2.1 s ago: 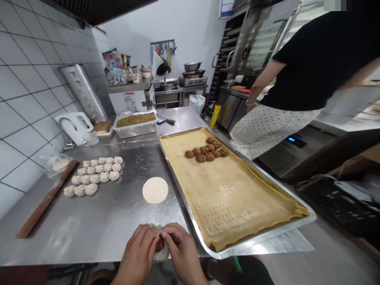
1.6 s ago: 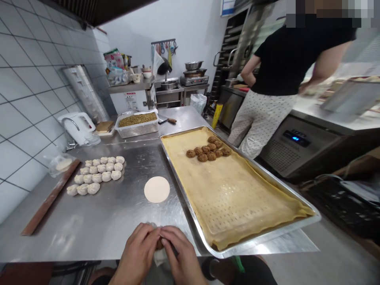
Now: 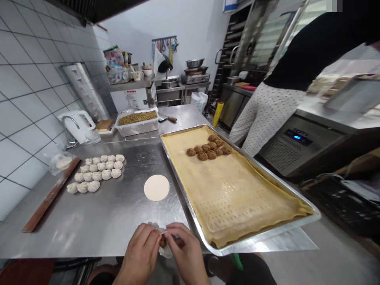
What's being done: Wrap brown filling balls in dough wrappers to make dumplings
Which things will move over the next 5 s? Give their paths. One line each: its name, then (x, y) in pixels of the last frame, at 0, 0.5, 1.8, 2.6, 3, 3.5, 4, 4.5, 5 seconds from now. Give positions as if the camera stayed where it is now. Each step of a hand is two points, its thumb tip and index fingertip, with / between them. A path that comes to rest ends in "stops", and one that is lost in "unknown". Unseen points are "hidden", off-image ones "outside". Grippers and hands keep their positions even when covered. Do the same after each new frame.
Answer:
pleated white dumpling: (164, 241) (164, 245) (163, 239) (171, 277) (171, 282) (169, 281) (172, 282) (171, 280) (169, 275)
left hand: (158, 238)/(163, 236) (158, 240)/(165, 232) (159, 242)/(166, 239) (159, 274)/(171, 268) (158, 281)/(169, 272) outside/(169, 279) outside/(169, 276) outside/(168, 277) (153, 278)/(166, 262)
right hand: (167, 233)/(163, 236) (168, 235)/(161, 237) (173, 236)/(165, 232) (168, 243)/(156, 257) (168, 247)/(156, 260) (167, 248)/(157, 257) (171, 245)/(157, 261) (169, 250)/(158, 259) (166, 242)/(158, 259)

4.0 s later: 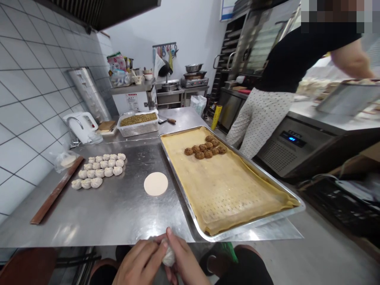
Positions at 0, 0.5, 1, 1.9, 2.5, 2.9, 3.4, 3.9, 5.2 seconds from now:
pleated white dumpling: (169, 255) (168, 253) (166, 251) (104, 179) stops
round dough wrapper: (156, 184) (156, 184) (156, 184) (151, 182) (145, 205) stops
left hand: (156, 257)/(166, 250) (155, 257)/(165, 251) (152, 253)/(164, 240) (108, 178)/(101, 173) (113, 185)/(116, 184) (155, 214)/(153, 214) (154, 215)/(152, 216) (154, 215)/(152, 219) (150, 215)/(153, 216)
right hand: (168, 227)/(156, 243) (167, 231)/(157, 241) (164, 225)/(157, 241) (155, 179)/(160, 170) (153, 201)/(153, 201) (157, 219)/(148, 205) (158, 221)/(148, 205) (159, 221)/(148, 207) (155, 217)/(148, 205)

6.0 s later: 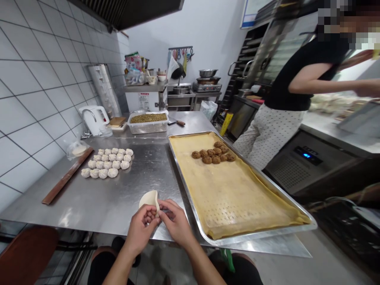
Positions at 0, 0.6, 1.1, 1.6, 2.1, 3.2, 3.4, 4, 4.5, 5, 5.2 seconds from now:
round dough wrapper: (150, 202) (150, 202) (150, 201) (150, 201) (151, 202) (157, 207) (156, 208) (158, 218) (155, 217) (146, 220) (158, 233)
round dough wrapper: hidden hidden hidden hidden hidden hidden hidden (158, 203) (160, 194) (163, 186) (163, 186)
left hand: (159, 217)/(158, 211) (156, 213)/(158, 210) (158, 216)/(157, 208) (158, 216)/(156, 208) (155, 211)/(150, 202) (153, 204)/(155, 203) (153, 203)/(155, 200) (155, 205)/(154, 199) (146, 200)/(144, 195) (140, 213)/(141, 206) (149, 223)/(152, 215)
right hand: (160, 211)/(157, 199) (160, 210)/(157, 199) (160, 210)/(158, 199) (159, 210)/(157, 199) (159, 215)/(156, 198) (162, 211)/(166, 193) (162, 206)/(166, 193) (163, 209)/(161, 200) (164, 205)/(164, 201) (162, 203)/(156, 201) (165, 213)/(161, 222)

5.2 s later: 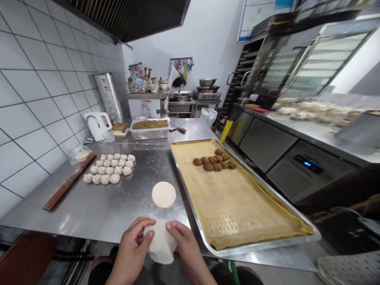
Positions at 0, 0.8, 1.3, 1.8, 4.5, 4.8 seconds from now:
round dough wrapper: (160, 241) (160, 229) (165, 227) (162, 227) (165, 228) (167, 232)
brown filling ball: (197, 162) (197, 162) (197, 162) (197, 162) hidden (162, 227)
left hand: (152, 231)/(155, 223) (160, 200)/(163, 190) (162, 208)/(166, 199) (150, 213)/(152, 209) unknown
right hand: (168, 220)/(164, 230) (170, 216)/(166, 205) (172, 213)/(168, 205) (169, 213)/(169, 203) (171, 213)/(168, 207) (171, 213)/(167, 207)

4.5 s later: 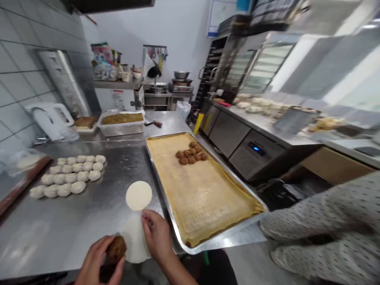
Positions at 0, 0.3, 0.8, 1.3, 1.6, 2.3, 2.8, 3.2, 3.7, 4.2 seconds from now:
round dough wrapper: (135, 239) (137, 243) (132, 249) (134, 249) (134, 255) (135, 257) (138, 255) stops
brown filling ball: hidden (132, 239) (135, 240) (135, 244) (135, 244) (136, 245) (138, 245) stops
right hand: (143, 220)/(139, 213) (142, 219)/(138, 213) (136, 220)/(133, 217) (141, 228)/(138, 227) (141, 229)/(135, 234) (141, 233)/(136, 236) (143, 233)/(139, 237) (144, 234)/(139, 238) (144, 235)/(138, 240) (145, 238)/(138, 243)

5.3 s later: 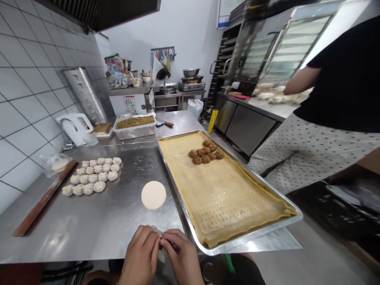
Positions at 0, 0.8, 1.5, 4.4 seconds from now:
round dough wrapper: (161, 245) (161, 246) (162, 248) (173, 263)
left hand: (156, 239)/(162, 239) (156, 241)/(162, 239) (158, 242)/(164, 237) (166, 254)/(171, 249)
right hand: (163, 238)/(160, 241) (165, 241)/(159, 238) (166, 237)/(160, 242) (178, 239)/(161, 242)

